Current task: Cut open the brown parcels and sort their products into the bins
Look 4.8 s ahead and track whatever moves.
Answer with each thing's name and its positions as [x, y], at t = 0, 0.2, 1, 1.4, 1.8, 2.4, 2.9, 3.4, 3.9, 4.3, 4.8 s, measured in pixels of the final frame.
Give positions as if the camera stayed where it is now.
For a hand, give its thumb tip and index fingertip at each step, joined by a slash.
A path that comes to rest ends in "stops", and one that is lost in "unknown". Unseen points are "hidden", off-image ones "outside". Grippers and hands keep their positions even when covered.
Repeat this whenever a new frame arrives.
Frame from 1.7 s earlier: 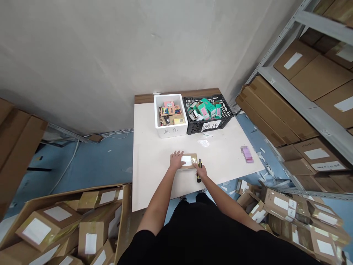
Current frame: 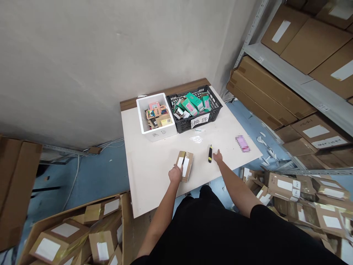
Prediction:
small brown cardboard parcel with white label: [184, 166] [184, 166] [180, 158] stops
left hand: [182, 165]/[175, 166] [182, 166]/[176, 166] [177, 159]/[174, 164] [183, 166]/[172, 160] [178, 166]/[177, 160] [173, 164]/[174, 163] [181, 166]/[181, 167] [183, 175]/[181, 175] stops
right hand: [213, 152]/[215, 150] [202, 156]/[203, 153] [180, 154]/[185, 147] [183, 156]/[187, 148] [183, 157]/[187, 148] unknown

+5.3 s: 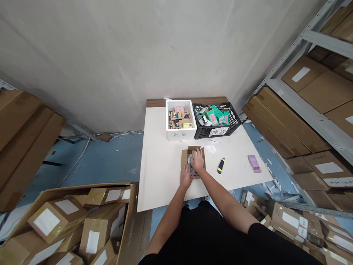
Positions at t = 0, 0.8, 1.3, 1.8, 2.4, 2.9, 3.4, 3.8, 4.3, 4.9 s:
small brown cardboard parcel with white label: [192, 161] [170, 160] stops
green product carton with pink panel: [192, 158] [200, 154] [199, 158] [202, 157] [204, 156] [211, 158] [219, 178] stops
pale green bottle: hidden hidden hidden hidden [205, 152] [222, 135] [224, 141] [224, 134] stops
left hand: [194, 177]/[193, 178] [171, 175]/[171, 175] [186, 163]/[187, 158] [198, 159]/[199, 151] [201, 161]/[199, 152] [211, 159]/[200, 143] [230, 139]/[217, 128] [233, 128]/[210, 113] stops
right hand: [193, 157]/[192, 151] [202, 152]/[202, 145] [201, 157]/[202, 151] [203, 157]/[202, 154] [205, 154]/[206, 148] [222, 134]/[224, 120] [228, 142]/[226, 124] [222, 145]/[226, 122] [225, 143]/[225, 122] [223, 141]/[228, 120]

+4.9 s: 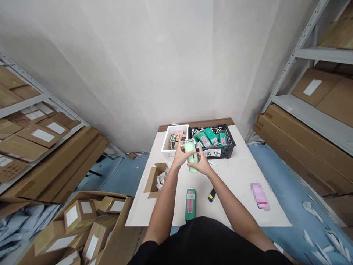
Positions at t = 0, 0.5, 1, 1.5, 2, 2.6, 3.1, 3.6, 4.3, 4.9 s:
green product carton with pink panel: [190, 204] [190, 204] [190, 204] [190, 204] [190, 204] [193, 197] [192, 183] [194, 181] [196, 180] [197, 177]
pale green bottle: [191, 155] [192, 155] [193, 157] [193, 164] [204, 170] [207, 175] [209, 172] [196, 167] [196, 176] [196, 174]
left hand: [195, 151]/[178, 137] [193, 150]/[179, 138] [195, 152]/[182, 140] [199, 163]/[185, 147] [191, 182]/[192, 176] [190, 199]/[193, 189] [195, 190]/[196, 180] unknown
right hand: [188, 163]/[199, 143] [190, 167]/[199, 145] [191, 168]/[202, 147] [197, 160]/[199, 149] [202, 162]/[205, 156] [207, 168]/[211, 162] [210, 165]/[216, 158] [200, 162]/[204, 156] [196, 180]/[198, 172] [198, 177]/[199, 173]

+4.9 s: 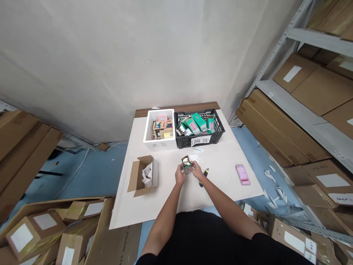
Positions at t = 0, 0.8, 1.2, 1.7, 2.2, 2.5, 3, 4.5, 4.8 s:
small brown cardboard parcel with white label: [145, 175] [145, 175] [145, 175] [145, 179] [162, 174] [194, 169] outside hidden hidden
green product carton with pink panel: [186, 166] [213, 122] stops
left hand: [186, 169]/[184, 164] [206, 120]/[201, 108] [174, 156]/[171, 146] [146, 198]/[145, 189] [157, 193]/[158, 190] [181, 190]/[185, 185] outside [124, 247]/[126, 229] outside
right hand: [189, 167]/[190, 163] [220, 117]/[226, 110] [184, 152]/[183, 143] [146, 189]/[141, 185] [168, 193]/[166, 188] [196, 194]/[194, 191] outside [144, 233]/[143, 217] outside/[45, 258]

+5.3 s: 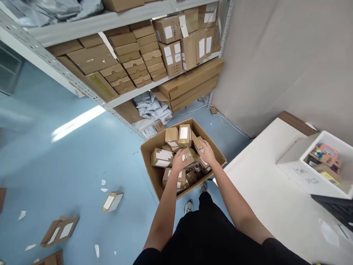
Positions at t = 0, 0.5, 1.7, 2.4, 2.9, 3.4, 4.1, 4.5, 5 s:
black and yellow utility knife: [322, 257] [322, 257] [322, 257] [322, 257] [322, 257] [319, 251] [322, 222] [300, 203] [300, 212]
brown parcel with yellowish tape and white labels: [185, 135] [185, 133] [216, 142] [290, 202] [279, 199] [275, 197] [290, 207] [287, 207] [288, 205]
left hand: [186, 158]/[185, 149] [186, 142]/[182, 138] [209, 153]/[212, 145] [273, 213]/[284, 210] [275, 205]/[287, 190] [271, 204]/[284, 188] [287, 221]/[289, 196] [287, 218]/[289, 195] [284, 215]/[290, 196]
right hand: [199, 150]/[198, 141] [197, 146]/[195, 139] [218, 155]/[221, 147] [284, 220]/[289, 211] [331, 250]/[343, 239] [308, 246]/[317, 250] [324, 225]/[324, 220] [300, 207]/[300, 199] [296, 219]/[297, 207]

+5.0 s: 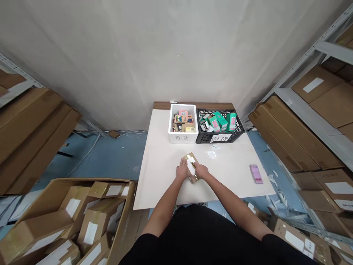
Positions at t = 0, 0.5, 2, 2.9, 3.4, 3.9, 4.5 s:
black and yellow utility knife: [195, 166] [205, 180] [212, 164] [214, 170] [204, 161] [200, 167] [208, 169]
left hand: [192, 177]/[188, 160] [193, 175]/[188, 160] [202, 170]/[201, 162] [203, 170]/[202, 162] [189, 168]/[186, 162] [187, 171]/[192, 162] [197, 171]/[192, 161]
right hand: [195, 174]/[193, 165] [209, 186]/[204, 179] [212, 164]/[213, 166] [214, 170]/[215, 173] [200, 164]/[204, 164] [196, 171]/[201, 170] [206, 168]/[207, 171]

